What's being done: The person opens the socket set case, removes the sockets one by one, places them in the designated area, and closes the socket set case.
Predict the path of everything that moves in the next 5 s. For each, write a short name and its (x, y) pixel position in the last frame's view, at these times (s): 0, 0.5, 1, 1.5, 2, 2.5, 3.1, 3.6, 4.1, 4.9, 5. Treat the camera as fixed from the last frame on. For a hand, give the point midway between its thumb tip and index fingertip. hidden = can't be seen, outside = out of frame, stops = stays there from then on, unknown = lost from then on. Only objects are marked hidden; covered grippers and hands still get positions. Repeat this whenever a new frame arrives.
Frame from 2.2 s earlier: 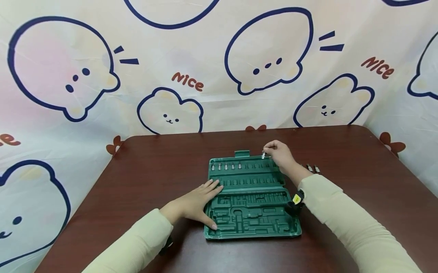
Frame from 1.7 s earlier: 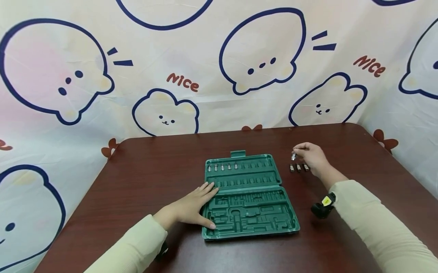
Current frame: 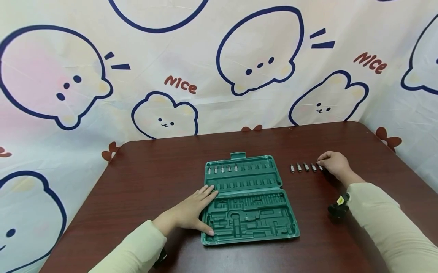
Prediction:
small silver bit socket: (236, 168) (236, 168) (236, 168) (236, 168) (236, 167) (235, 168) (237, 160) (255, 156) (301, 154) (327, 166) (327, 167)
right hand: (314, 161) (306, 155) (259, 156) (233, 162) (230, 165) (230, 162) (233, 155) (250, 149) (296, 147) (318, 159) (318, 160)

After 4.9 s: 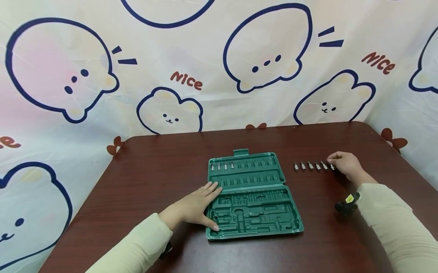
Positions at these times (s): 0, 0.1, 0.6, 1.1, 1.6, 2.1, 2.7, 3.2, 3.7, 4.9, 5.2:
small silver bit socket: (233, 166) (233, 166) (233, 166) (233, 166) (233, 166) (233, 166) (232, 166) (232, 165) (235, 156) (334, 159) (336, 165)
right hand: (323, 159) (323, 159) (322, 160) (317, 154) (270, 151) (232, 158) (228, 164) (227, 162) (232, 151) (331, 152) (331, 159)

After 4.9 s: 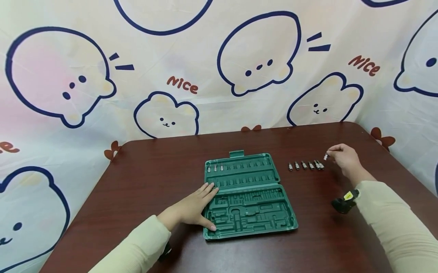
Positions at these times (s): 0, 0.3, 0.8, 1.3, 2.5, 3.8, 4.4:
small silver bit socket: (222, 168) (222, 168) (222, 168) (222, 168) (222, 168) (222, 167) (227, 158)
right hand: (323, 151) (323, 157) (321, 160) (316, 151) (220, 162) (215, 162) (222, 152)

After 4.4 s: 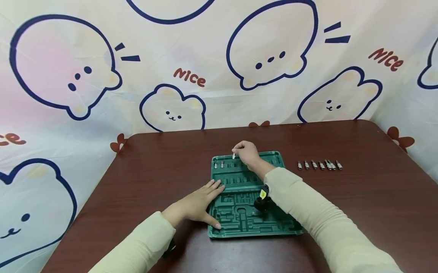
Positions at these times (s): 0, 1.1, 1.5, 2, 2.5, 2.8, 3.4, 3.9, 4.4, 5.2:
small silver bit socket: (234, 155) (318, 155) (347, 161) stops
right hand: (229, 149) (313, 148) (339, 153) (340, 158) (338, 160) (339, 160) (329, 144) (266, 146) (228, 155) (219, 162)

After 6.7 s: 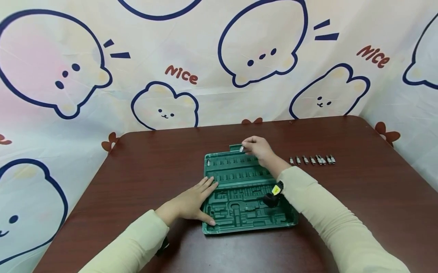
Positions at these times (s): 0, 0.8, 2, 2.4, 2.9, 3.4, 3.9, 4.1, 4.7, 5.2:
small silver bit socket: (242, 149) (305, 150) (339, 159) stops
right hand: (238, 143) (302, 144) (333, 153) (331, 154) (333, 147) (295, 141) (250, 148) (237, 152) (208, 158) (206, 158)

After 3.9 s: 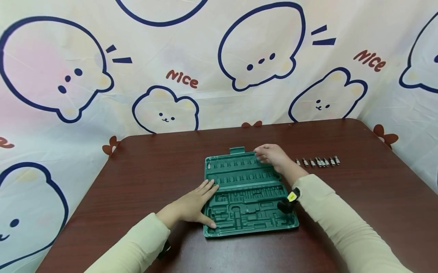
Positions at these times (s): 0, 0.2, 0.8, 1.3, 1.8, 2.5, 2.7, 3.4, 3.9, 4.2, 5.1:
small silver bit socket: (209, 165) (209, 165) (209, 165) (209, 166) (209, 165) (209, 164) (211, 159) (271, 145) (326, 148) (341, 155) hidden
right hand: (250, 150) (237, 154) (208, 160) (206, 161) (203, 161) (205, 159) (209, 153) (267, 139) (323, 142) (337, 148) unknown

